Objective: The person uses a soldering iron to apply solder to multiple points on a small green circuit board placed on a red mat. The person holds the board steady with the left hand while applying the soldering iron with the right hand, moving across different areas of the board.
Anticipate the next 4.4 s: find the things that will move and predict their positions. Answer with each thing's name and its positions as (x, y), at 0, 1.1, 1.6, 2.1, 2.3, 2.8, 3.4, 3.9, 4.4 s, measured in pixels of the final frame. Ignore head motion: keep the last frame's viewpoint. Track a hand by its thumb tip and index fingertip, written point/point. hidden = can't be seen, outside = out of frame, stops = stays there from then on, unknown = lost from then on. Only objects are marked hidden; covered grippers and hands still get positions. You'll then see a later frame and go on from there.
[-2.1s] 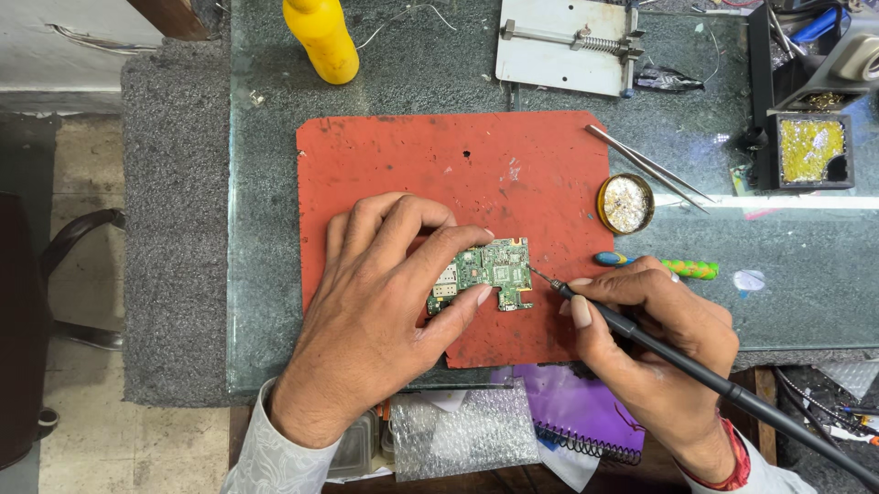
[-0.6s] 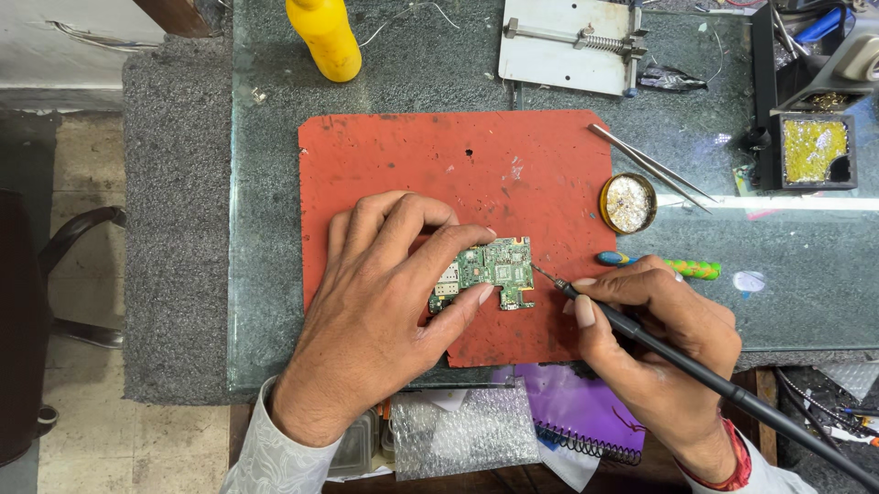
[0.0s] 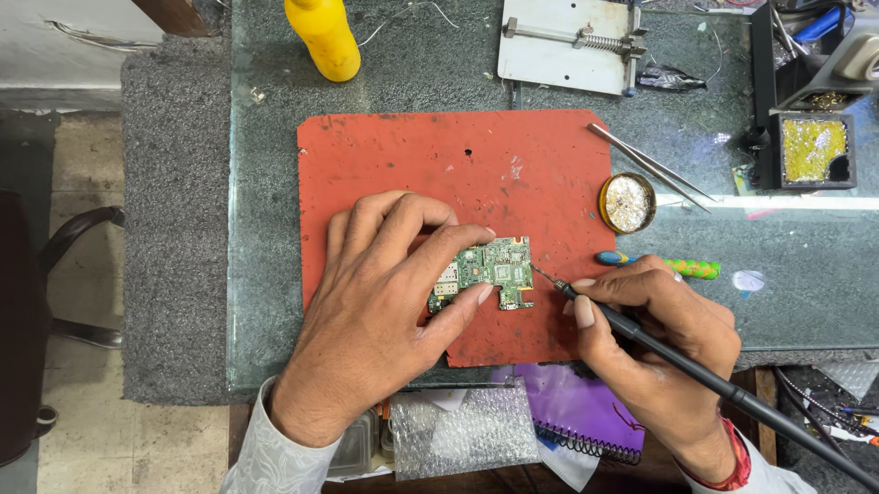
right hand: (579, 302)/(591, 291) (581, 307)/(593, 299) (585, 308)/(600, 303) stops

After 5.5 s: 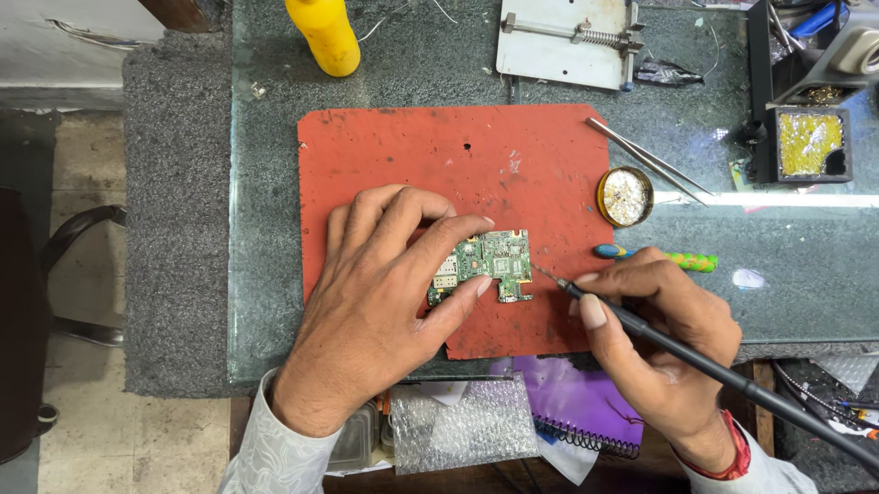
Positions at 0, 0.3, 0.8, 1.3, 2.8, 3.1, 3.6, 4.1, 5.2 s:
black soldering iron: (702, 362) (698, 354) (691, 386) (667, 374) (640, 395) stops
left hand: (488, 293)/(481, 229) (488, 294)/(481, 229) (457, 325)/(472, 244) (465, 326)/(472, 246) (469, 320)/(480, 235) stops
right hand: (591, 300)/(595, 286) (586, 292)/(597, 269) (584, 312)/(591, 295) (548, 307)/(556, 295) (536, 321)/(554, 310) (535, 322)/(550, 312) stops

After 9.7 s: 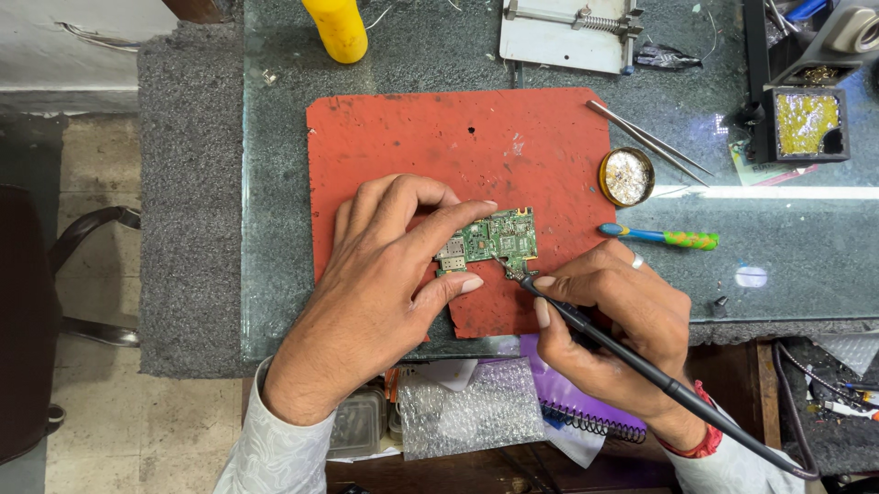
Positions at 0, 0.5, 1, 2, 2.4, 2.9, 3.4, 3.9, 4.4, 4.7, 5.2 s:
black soldering iron: (643, 366) (643, 367) (642, 370) (641, 370) (639, 371) (637, 370) (633, 370) (627, 371) (631, 370) (631, 369) (624, 369)
right hand: (540, 299)/(554, 293) (543, 301)/(557, 298) (543, 304)/(555, 302) (543, 305)/(558, 303) (542, 303)/(550, 299) (538, 301)/(547, 296) (538, 301)/(544, 296) (529, 301)/(538, 296) (530, 303)/(541, 298) (531, 301)/(542, 296) (523, 302)/(534, 297)

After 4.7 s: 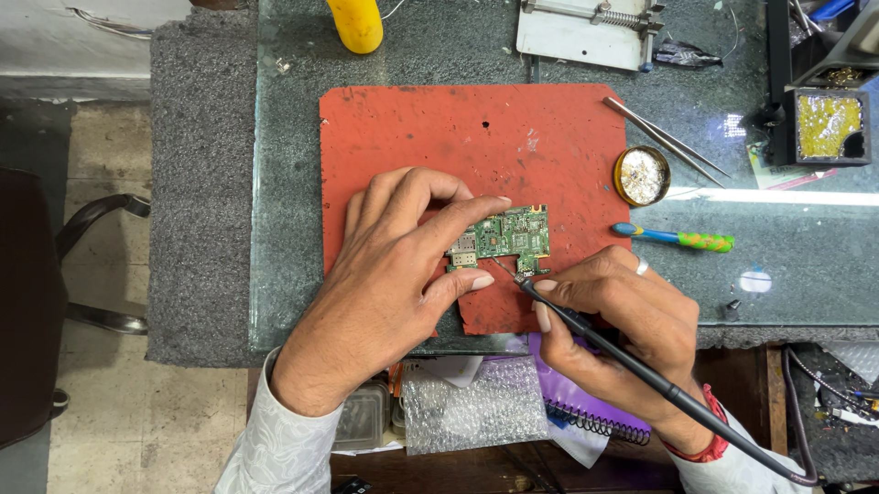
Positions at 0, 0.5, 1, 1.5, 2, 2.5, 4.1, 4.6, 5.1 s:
left hand: (490, 289)/(503, 205) (491, 289)/(502, 205) (494, 292)/(505, 205) (467, 289)/(501, 206) stops

